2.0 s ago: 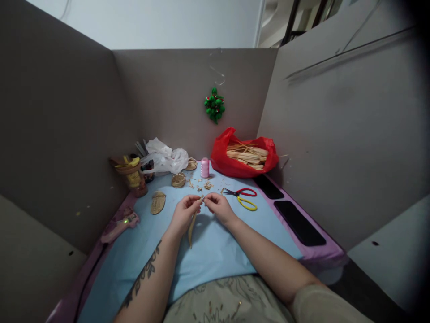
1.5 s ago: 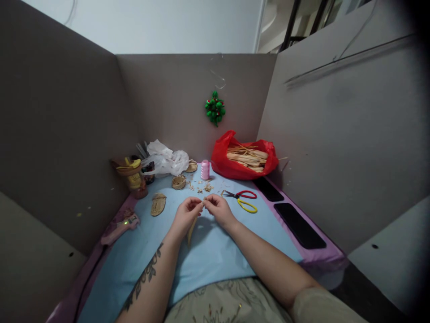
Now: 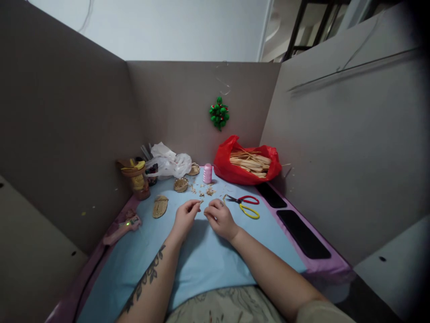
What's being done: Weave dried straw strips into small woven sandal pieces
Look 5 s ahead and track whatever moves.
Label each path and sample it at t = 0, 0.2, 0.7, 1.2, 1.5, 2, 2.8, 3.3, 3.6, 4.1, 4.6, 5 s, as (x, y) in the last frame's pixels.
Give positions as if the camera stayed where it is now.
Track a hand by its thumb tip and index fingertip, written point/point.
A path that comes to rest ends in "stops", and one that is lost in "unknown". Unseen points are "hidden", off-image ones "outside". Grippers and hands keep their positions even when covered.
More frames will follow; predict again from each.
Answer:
small bundle of dried straw strips: (198, 205) (192, 230) (191, 236) (192, 231) (192, 231) (192, 231) (199, 209) (192, 229) (191, 230) (192, 229) (190, 231) (189, 235)
left hand: (201, 204)/(201, 203) (199, 204)/(203, 207) (208, 215)/(205, 221) (207, 212)/(203, 215) (206, 210)/(203, 213) (203, 208)/(202, 211) (204, 211)/(204, 210) (205, 210)/(206, 211) (205, 212)/(207, 207) (202, 208)/(205, 204) (200, 205)/(201, 200) (199, 205)/(198, 198)
right hand: (208, 215)/(204, 216) (209, 221)/(203, 223) (212, 206)/(211, 208) (206, 207)/(207, 211) (207, 207)/(207, 211) (207, 208)/(206, 207) (205, 207)/(204, 209) (208, 208)/(207, 211) (208, 210)/(207, 213) (205, 211)/(204, 214) (206, 206)/(209, 205) (206, 206)/(207, 206)

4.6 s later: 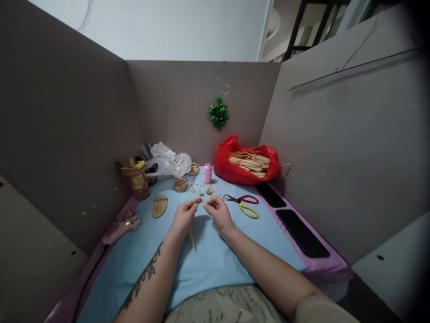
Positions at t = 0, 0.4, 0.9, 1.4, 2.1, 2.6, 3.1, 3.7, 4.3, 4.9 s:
small bundle of dried straw strips: (190, 231) (189, 235) (198, 202) (205, 203) (202, 183) (205, 173) (208, 171) (208, 170) (205, 173) (211, 181)
left hand: (200, 204)/(201, 200) (199, 204)/(198, 198) (198, 202)/(197, 202) (206, 204)/(204, 202) (213, 167)/(210, 169) (211, 160)/(209, 164) (213, 160)/(212, 164) (214, 160)/(213, 164) (214, 161)/(212, 164) (218, 168)/(217, 171)
right hand: (206, 205)/(209, 205) (206, 206)/(207, 205) (230, 191)/(232, 188) (207, 202)/(208, 205) (218, 170)/(217, 172) (226, 156)/(225, 161) (222, 161)/(222, 167) (220, 163)/(220, 168) (218, 163)/(218, 158) (217, 166)/(218, 169)

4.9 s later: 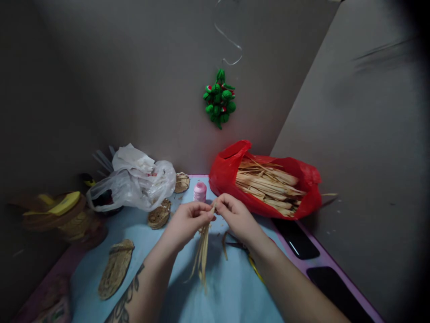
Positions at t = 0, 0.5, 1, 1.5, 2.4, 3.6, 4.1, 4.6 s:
small bundle of dried straw strips: (204, 240) (195, 237) (174, 237) (170, 237) (184, 201) (194, 209) (205, 212) (203, 214)
scissors with red and yellow handles: (247, 252) (247, 252) (247, 252) (252, 254) (208, 248) (211, 256) (214, 250) (214, 249)
left hand: (217, 215)/(215, 213) (210, 211)/(207, 207) (196, 205)/(199, 203) (191, 203)/(193, 201) (182, 204)/(185, 203) (192, 206)/(192, 208) (200, 215)/(201, 219) (199, 213)/(199, 216)
right hand: (215, 204)/(216, 210) (211, 208)/(211, 211) (251, 215)/(248, 218) (267, 249)/(265, 249) (220, 249)/(200, 244) (222, 235)/(202, 277) (224, 232)/(204, 268) (221, 236)/(208, 267)

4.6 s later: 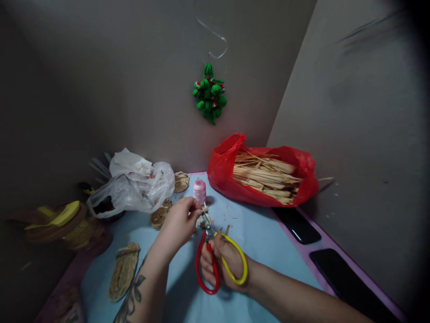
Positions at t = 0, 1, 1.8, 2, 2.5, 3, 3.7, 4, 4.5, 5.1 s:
small bundle of dried straw strips: (203, 211) (202, 208) (201, 208) (202, 208) (202, 208) (188, 203) (205, 208) (220, 225) (226, 225) (228, 219)
scissors with red and yellow handles: (215, 244) (217, 240) (218, 242) (219, 242) (218, 242) (247, 211) (238, 228) (240, 233) stops
left hand: (199, 211)/(200, 214) (197, 210)/(198, 212) (201, 207)/(198, 208) (202, 207)/(199, 210) (201, 208)/(199, 210) (190, 203)/(188, 203) (205, 210)/(199, 209) (220, 225)/(214, 223) (226, 225)/(222, 219) (228, 221)/(227, 231)
right hand: (222, 231)/(212, 262) (219, 233)/(216, 256) (232, 222)/(211, 256) (232, 221)/(214, 256) (224, 235)/(218, 258) (236, 211)/(239, 224) (239, 217)/(232, 218) (227, 228)/(219, 224) (229, 222)/(230, 226) (229, 217)/(231, 222)

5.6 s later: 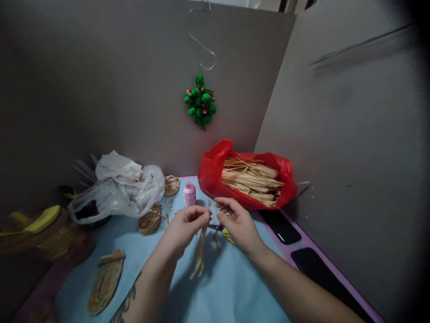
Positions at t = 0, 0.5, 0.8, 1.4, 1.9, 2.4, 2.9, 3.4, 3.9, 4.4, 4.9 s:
small bundle of dried straw strips: (203, 238) (211, 239) (202, 238) (207, 238) (210, 236) (224, 237) (218, 236) (211, 223) (226, 235) (225, 234) (208, 218)
left hand: (213, 215)/(212, 219) (215, 218)/(209, 217) (212, 220)/(208, 218) (214, 224)/(206, 222) (214, 223)/(214, 223) (212, 228)/(224, 222) (211, 227)/(213, 223) (207, 227)/(210, 223) (213, 220)/(210, 228) (213, 215)/(210, 224) (208, 212)/(206, 221)
right hand: (217, 213)/(216, 202) (209, 221)/(216, 213) (218, 216)/(217, 211) (212, 219)/(216, 219) (214, 216)/(217, 221) (217, 209)/(222, 217) (212, 221)/(213, 217) (211, 223)/(213, 215) (215, 223)/(215, 211) (213, 219)/(215, 211) (211, 222)/(208, 223)

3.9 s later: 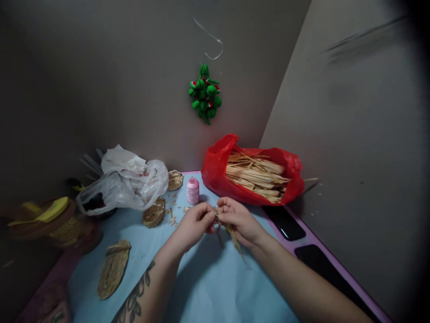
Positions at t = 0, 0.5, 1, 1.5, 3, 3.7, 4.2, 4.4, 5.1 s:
small bundle of dried straw strips: (230, 230) (228, 229) (211, 213) (213, 212) (228, 211) (219, 218) (219, 214) (222, 219) (208, 213)
left hand: (217, 214)/(214, 222) (217, 210)/(213, 218) (212, 206)/(210, 215) (213, 206)/(212, 215) (223, 227)/(229, 212) (219, 218)/(216, 224) (218, 209)/(217, 219) (216, 209)/(215, 217) (210, 208)/(207, 216)
right hand: (218, 218)/(219, 206) (217, 214)/(219, 206) (215, 216)/(211, 218) (215, 215)/(215, 209) (226, 206)/(231, 213) (218, 210)/(221, 215) (219, 209)/(221, 213) (218, 211)/(220, 210) (210, 220)/(208, 221)

